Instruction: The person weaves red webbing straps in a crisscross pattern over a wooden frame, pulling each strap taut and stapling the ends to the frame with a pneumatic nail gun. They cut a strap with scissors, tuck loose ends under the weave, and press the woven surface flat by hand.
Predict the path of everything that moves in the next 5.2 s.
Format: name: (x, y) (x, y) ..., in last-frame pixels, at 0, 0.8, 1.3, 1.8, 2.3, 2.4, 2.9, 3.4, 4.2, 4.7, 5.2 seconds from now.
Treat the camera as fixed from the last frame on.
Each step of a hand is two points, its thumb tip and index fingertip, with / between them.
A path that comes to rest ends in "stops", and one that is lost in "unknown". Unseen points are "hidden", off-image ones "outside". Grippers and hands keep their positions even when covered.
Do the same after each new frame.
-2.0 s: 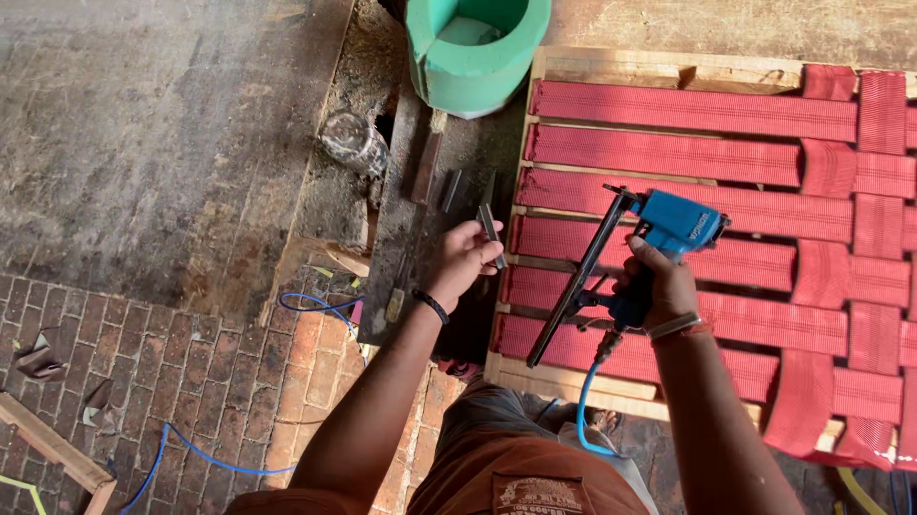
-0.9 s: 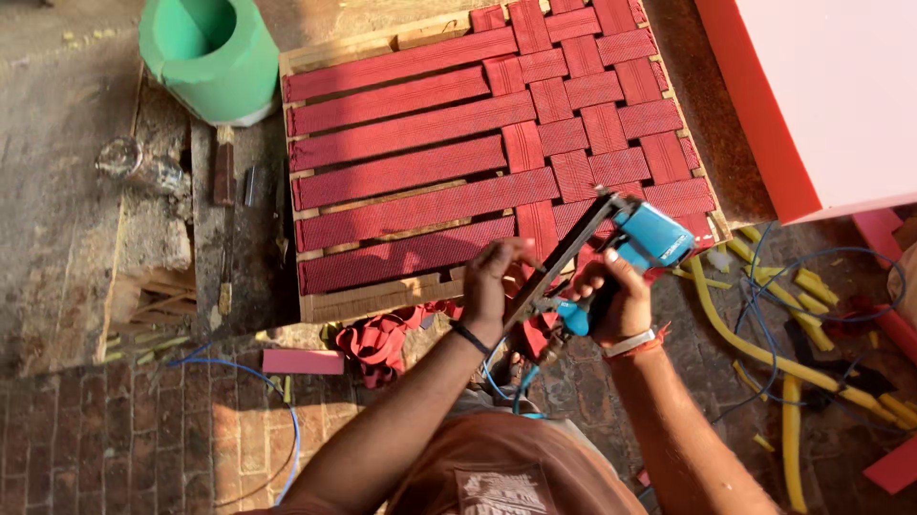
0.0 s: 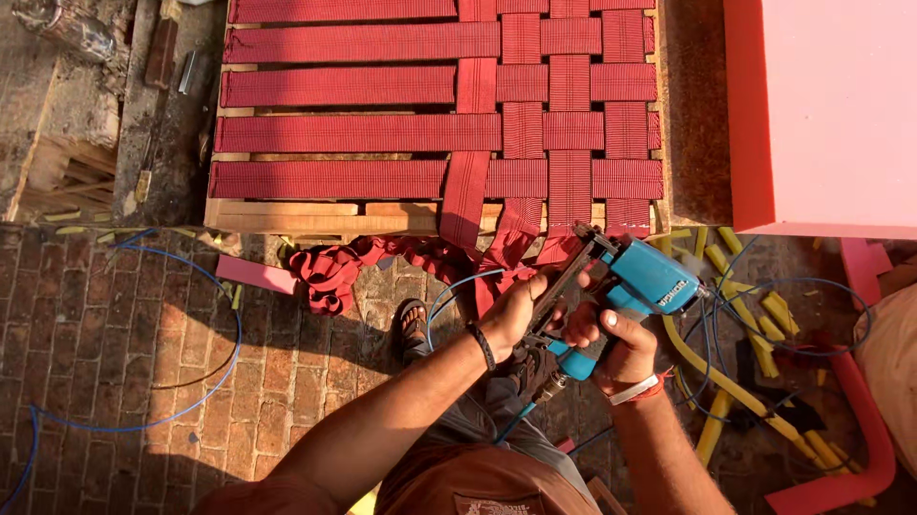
blue pneumatic staple gun: (628, 286) (564, 239) (576, 241) (583, 236) (556, 256) (555, 255) (535, 253) (539, 246) (587, 164) stops
red webbing strap: (476, 86) (476, 86) (476, 86) (476, 86) (476, 86) (476, 86) (476, 86) (476, 86) (479, 80) (484, 87) (489, 100)
left hand: (541, 275)/(577, 286) (506, 203)/(504, 241) (524, 256)/(527, 277) (524, 252)/(528, 254) (537, 247)/(541, 249) (538, 249)/(542, 256) (542, 244)/(526, 272) (532, 242)/(533, 250) (494, 197)/(491, 208) (502, 143)/(520, 168) (510, 160)/(516, 169)
right hand: (611, 312)/(586, 283) (544, 262)/(560, 254) (560, 266)/(576, 266) (564, 263)/(572, 256) (557, 285)/(562, 299) (560, 287)/(563, 299) (542, 287)/(544, 287) (541, 273)/(550, 283) (505, 192)/(524, 193) (507, 228)/(501, 236) (523, 283)/(546, 218)

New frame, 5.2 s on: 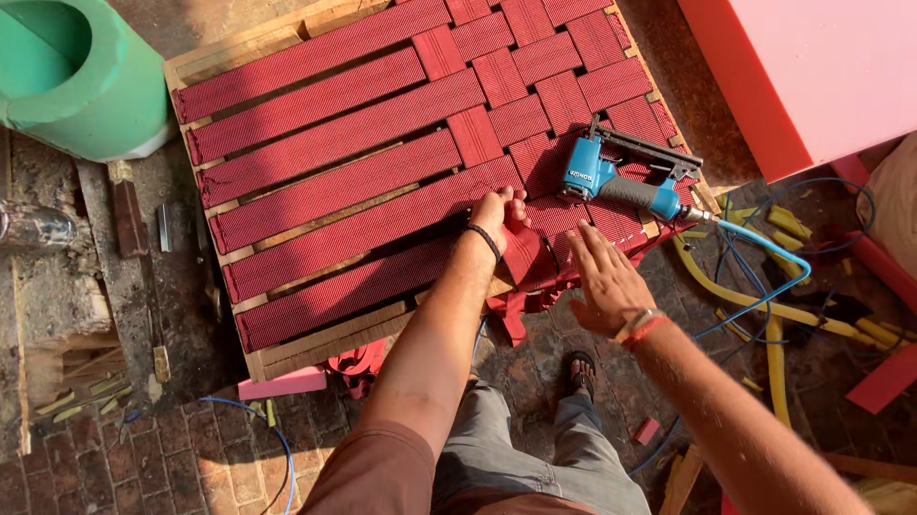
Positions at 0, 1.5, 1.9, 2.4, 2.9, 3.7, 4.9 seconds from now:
red webbing strap: (474, 137) (471, 133) (470, 134) (464, 129) (466, 131) (462, 121) (480, 152)
left hand: (505, 183)/(515, 190) (551, 288)/(553, 301) (538, 299)/(537, 299) (497, 240)/(495, 227) (525, 242)/(540, 265) (520, 244)/(534, 267) (548, 287)/(547, 303)
right hand: (571, 299)/(572, 229) (537, 270)/(543, 277) (529, 262)/(530, 286) (515, 251)/(525, 279) (535, 307)/(543, 305) (519, 235)/(495, 186) (603, 219)/(634, 158)

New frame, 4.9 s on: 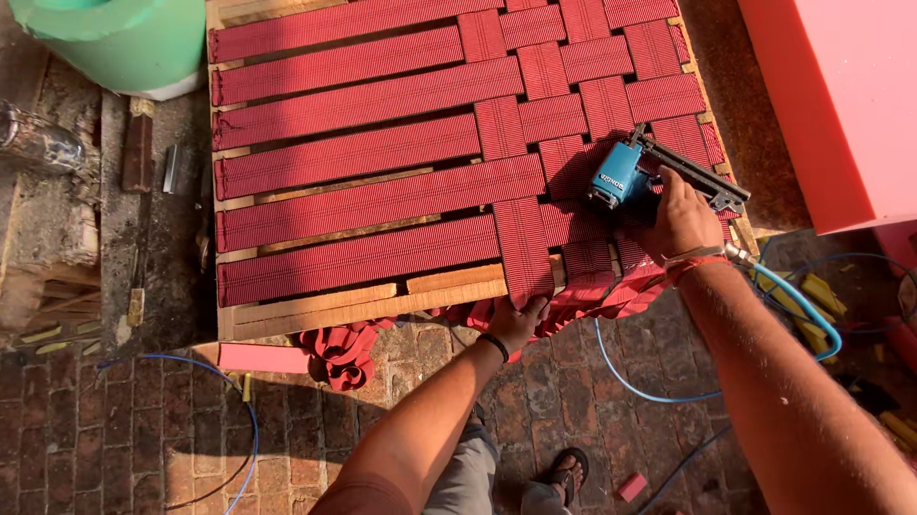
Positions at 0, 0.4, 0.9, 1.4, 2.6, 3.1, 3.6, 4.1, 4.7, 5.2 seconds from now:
blue pneumatic staple gun: (645, 183) (633, 339) (636, 340) (627, 339) (701, 340) (668, 103) (535, 68) (591, 61) stops
large metal scissors: (202, 222) (202, 222) (202, 222) (202, 222) (202, 222) (202, 222) (202, 222) (202, 222) (202, 222) (116, 144)
red webbing strap: (499, 129) (514, 138) (520, 138) (523, 135) (511, 134) (479, 110) stops
left hand: (548, 295)/(544, 312) (568, 317)/(562, 329) (583, 320)/(576, 340) (580, 321)/(583, 328) (565, 301)/(577, 315) (419, 341)/(419, 341) (393, 339)/(394, 342) (373, 254)/(377, 257) (354, 239)/(325, 200) (275, 220)/(260, 202)
right hand: (621, 227)/(667, 165) (618, 373)/(628, 384) (624, 378)/(635, 402) (611, 378)/(626, 399) (677, 377)/(704, 387) (675, 143)/(631, 118) (534, 105)/(508, 81) (493, 194)/(498, 142) (413, 216)/(452, 157) (422, 224)/(465, 164)

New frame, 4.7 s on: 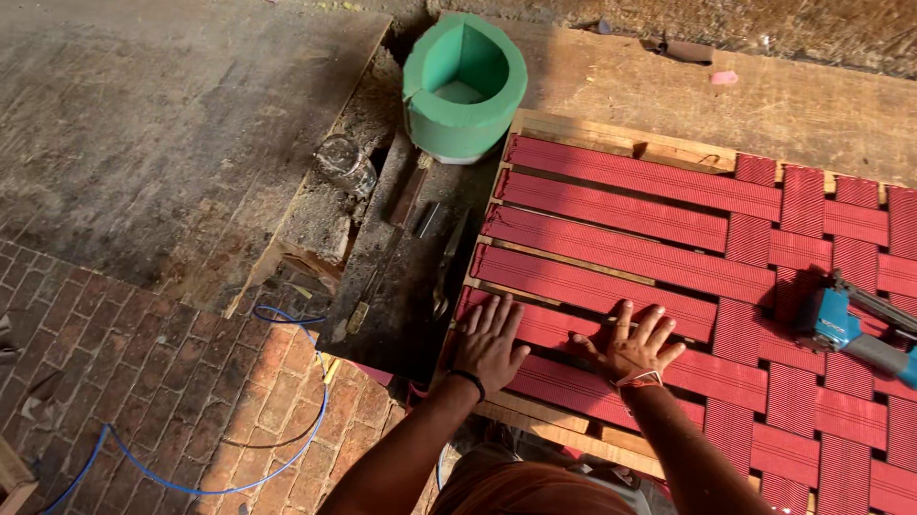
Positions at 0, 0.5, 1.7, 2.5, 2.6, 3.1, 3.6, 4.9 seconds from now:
large metal scissors: (449, 265) (455, 257) (745, 416) outside outside outside outside outside
left hand: (526, 343)/(518, 300) (455, 282)/(451, 262) (729, 415)/(710, 415) outside/(741, 471) outside/(764, 499) outside/(772, 505) outside/(728, 484) (734, 492)/(711, 500)
right hand: (576, 339)/(632, 303) (581, 350)/(641, 314) outside/(673, 466) outside outside outside outside outside

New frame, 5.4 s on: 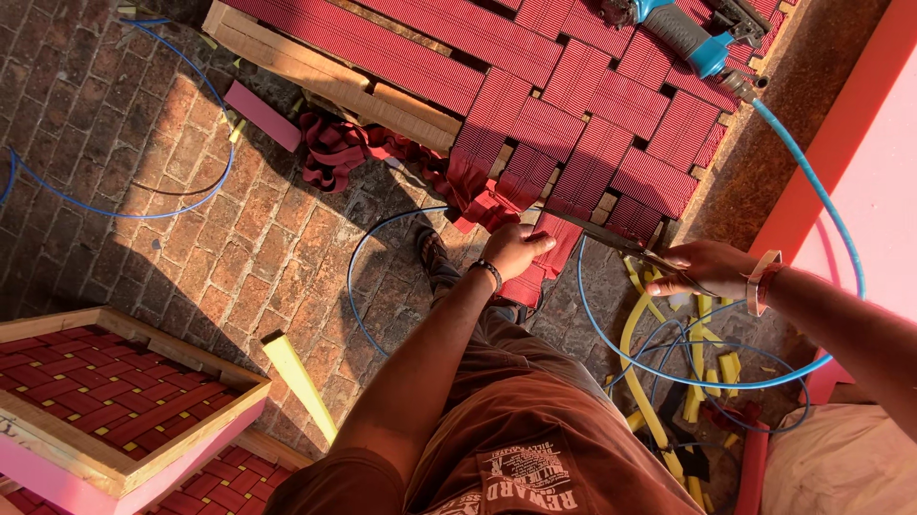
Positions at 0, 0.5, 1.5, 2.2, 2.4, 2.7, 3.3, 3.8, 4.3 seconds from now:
large metal scissors: (628, 246) (623, 246) (623, 258) (591, 222) (596, 225) (575, 218) (565, 217) (561, 216) (571, 227)
bunch of loose red webbing lengths: (337, 150) (337, 150) (337, 150) (337, 150) (337, 150) (337, 150) (337, 150) (337, 150) (428, 197)
left hand: (554, 240)/(544, 247) (557, 239)/(545, 242) (519, 205)/(514, 222) (513, 210)/(518, 213) (513, 211)/(516, 216) (512, 213)/(512, 220) (507, 224)/(487, 239) (464, 210)/(460, 221) (420, 164)/(411, 179)
right hand: (646, 291)/(650, 273) (635, 282)/(642, 275) (635, 300)/(644, 285) (595, 268)/(604, 250) (606, 269)/(633, 276) (581, 260)/(613, 260) (578, 260)/(604, 258) (577, 257)/(597, 259) (587, 268)/(606, 273)

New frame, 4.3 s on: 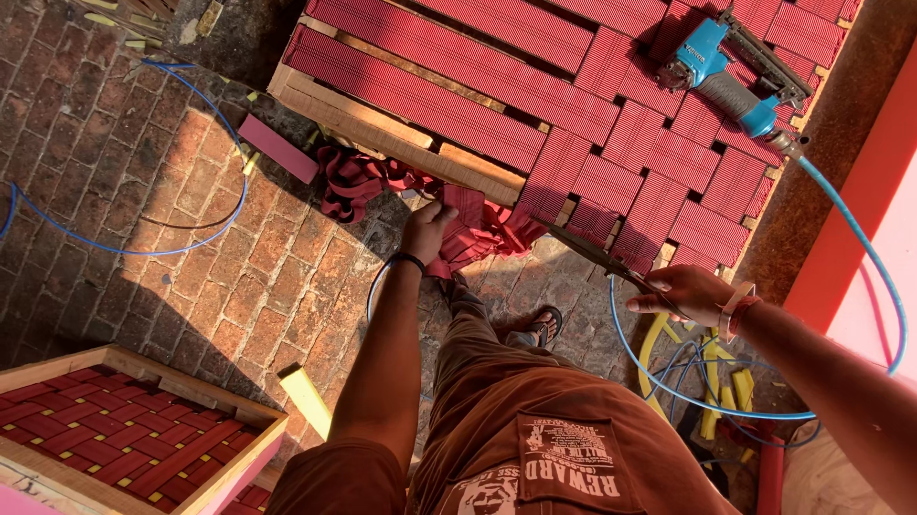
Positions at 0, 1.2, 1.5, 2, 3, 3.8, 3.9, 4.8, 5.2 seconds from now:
blue pneumatic staple gun: (731, 76) (731, 76) (731, 76) (731, 76) (731, 76) hidden hidden (707, 119) (725, 343)
large metal scissors: (609, 265) (594, 250) (593, 251) (565, 247) outside outside outside outside outside
bunch of loose red webbing lengths: (451, 229) (481, 245) (487, 245) (496, 264) outside (324, 18) (321, 20) outside outside
red webbing strap: (556, 169) (556, 170) (555, 170) (606, 95) stops
left hand: (460, 206)/(450, 220) (517, 245)/(508, 254) (513, 246)/(498, 258) (491, 266)/(484, 276) outside outside outside (553, 196)/(556, 185) (598, 312)/(617, 304)
right hand: (630, 305)/(644, 308) (604, 285)/(614, 285) (606, 295)/(642, 295) (586, 285)/(606, 288) (357, 47)/(379, 30) (369, 6)/outside (370, 7)/outside (687, 136)/(741, 89) (680, 344)/(712, 349)

